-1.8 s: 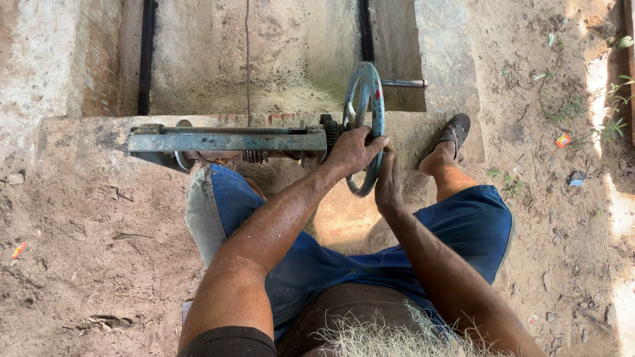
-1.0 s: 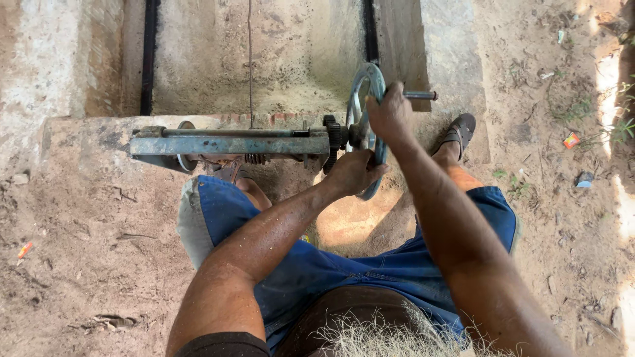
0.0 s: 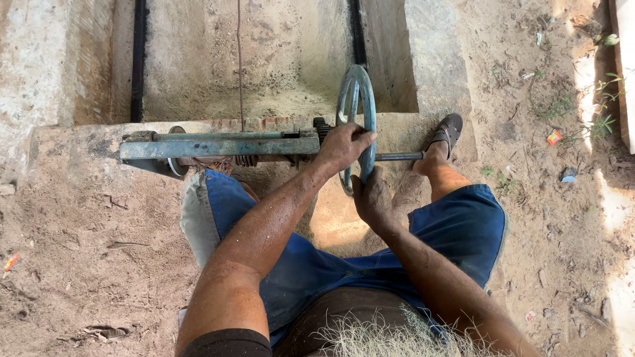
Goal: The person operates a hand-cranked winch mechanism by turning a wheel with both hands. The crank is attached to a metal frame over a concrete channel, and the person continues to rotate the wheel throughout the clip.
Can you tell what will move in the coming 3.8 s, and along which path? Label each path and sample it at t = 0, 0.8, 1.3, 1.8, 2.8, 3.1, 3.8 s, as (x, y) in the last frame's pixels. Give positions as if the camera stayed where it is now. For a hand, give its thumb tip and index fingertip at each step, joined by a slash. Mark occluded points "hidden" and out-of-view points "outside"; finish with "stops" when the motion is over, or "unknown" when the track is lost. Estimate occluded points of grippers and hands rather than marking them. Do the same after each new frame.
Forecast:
left hand: (374, 136)/(365, 135) (375, 159)/(368, 157) (371, 177)/(361, 172) (361, 204)/(355, 198) (368, 139)/(360, 146) (365, 159)/(356, 160) (364, 194)/(358, 189)
right hand: (353, 179)/(368, 173) (358, 194)/(365, 182) (380, 109)/(372, 107) (356, 115)/(362, 112) (340, 194)/(346, 196) (351, 186)/(356, 188) (365, 102)/(359, 116)

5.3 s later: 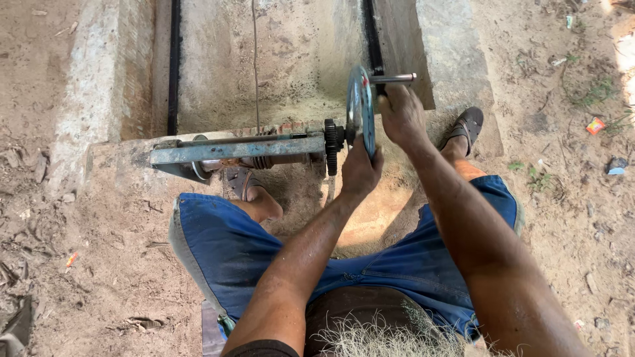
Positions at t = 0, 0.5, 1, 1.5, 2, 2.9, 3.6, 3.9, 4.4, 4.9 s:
left hand: (382, 149)/(370, 137) (381, 179)/(366, 155) (354, 150)/(360, 149) (369, 81)/(357, 91) (378, 123)/(360, 111) (353, 184)/(353, 182) (374, 96)/(358, 102) (375, 118)/(361, 120) (377, 154)/(362, 148) (375, 186)/(365, 178)
right hand: (383, 95)/(384, 90) (348, 110)/(372, 82) (355, 148)/(376, 111) (364, 198)/(373, 158) (377, 179)/(370, 174) (361, 142)/(363, 148) (349, 193)/(353, 192) (355, 200)/(354, 190) (379, 104)/(371, 111) (356, 120)/(361, 123)

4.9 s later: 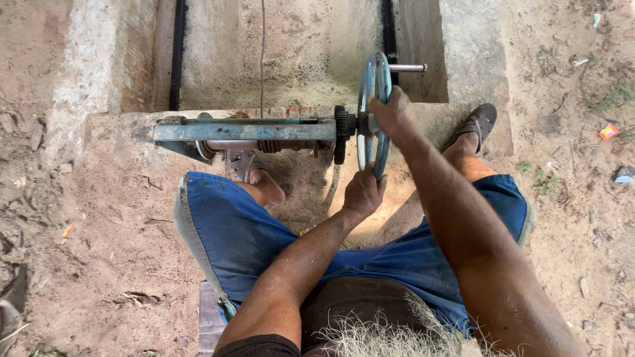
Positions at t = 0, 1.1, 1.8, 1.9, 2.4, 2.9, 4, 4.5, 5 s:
left hand: (388, 176)/(377, 167) (395, 89)/(373, 82) (390, 157)/(370, 134) (389, 165)/(371, 142) (369, 180)/(371, 171) (392, 96)/(376, 100) (387, 167)/(374, 152) (354, 141)/(357, 150) (393, 84)/(375, 94)
right hand: (374, 103)/(378, 107) (363, 171)/(375, 147) (392, 101)/(398, 95) (378, 95)/(390, 89) (370, 144)/(375, 144) (355, 183)/(352, 159) (368, 93)/(374, 92) (368, 124)/(376, 118) (356, 163)/(362, 169)

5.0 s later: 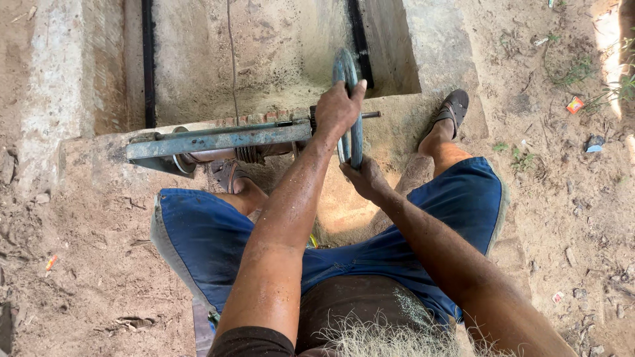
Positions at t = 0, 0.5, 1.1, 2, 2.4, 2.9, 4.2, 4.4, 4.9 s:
left hand: (363, 80)/(348, 92) (368, 123)/(355, 128) (367, 165)/(356, 160) (343, 76)/(336, 80) (365, 78)/(352, 85) (366, 123)/(351, 117) (338, 110)/(342, 109) (357, 79)/(343, 82) (365, 132)/(342, 116)
right hand: (336, 160)/(342, 165) (364, 159)/(358, 157) (340, 98)/(342, 96) (347, 145)/(355, 124) (345, 164)/(352, 152) (372, 132)/(370, 133) (350, 148)/(361, 147) (348, 168)/(356, 158) (356, 165)/(351, 155)

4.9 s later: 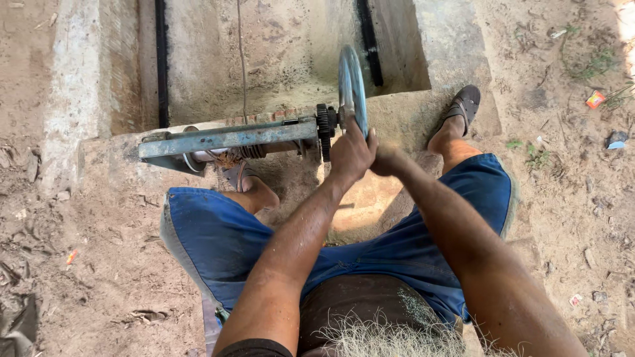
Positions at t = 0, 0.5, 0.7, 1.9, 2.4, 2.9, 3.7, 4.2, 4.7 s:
left hand: (372, 130)/(349, 113) (373, 172)/(350, 148) (366, 180)/(353, 159) (371, 107)/(352, 105) (374, 163)/(357, 153) (355, 183)/(363, 168) (368, 99)/(351, 94) (374, 156)/(350, 134) (357, 178)/(355, 165)
right hand: (364, 163)/(359, 154) (351, 82)/(347, 95) (351, 104)/(357, 109) (364, 184)/(357, 176) (368, 76)/(361, 91) (352, 120)/(360, 121) (371, 173)/(357, 160) (367, 96)/(367, 98) (352, 112)/(357, 113)

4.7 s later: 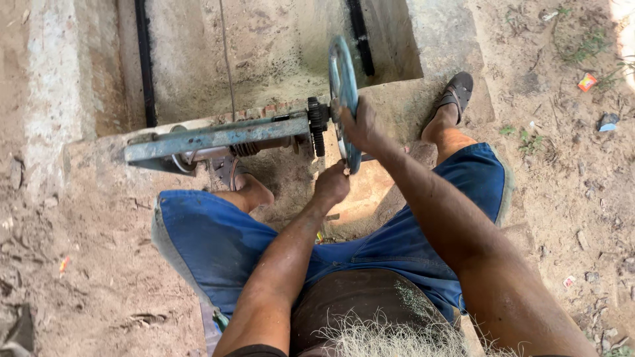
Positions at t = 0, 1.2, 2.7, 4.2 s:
blue metal handwheel with crank handle: (344, 105) (346, 99) (343, 101) (347, 92)
left hand: (350, 171)/(348, 158) (365, 126)/(343, 109) (363, 92)/(350, 91) (335, 100)/(340, 111)
right hand: (343, 104)/(348, 105) (360, 62)/(358, 74) (362, 177)/(348, 143) (347, 132)/(353, 131)

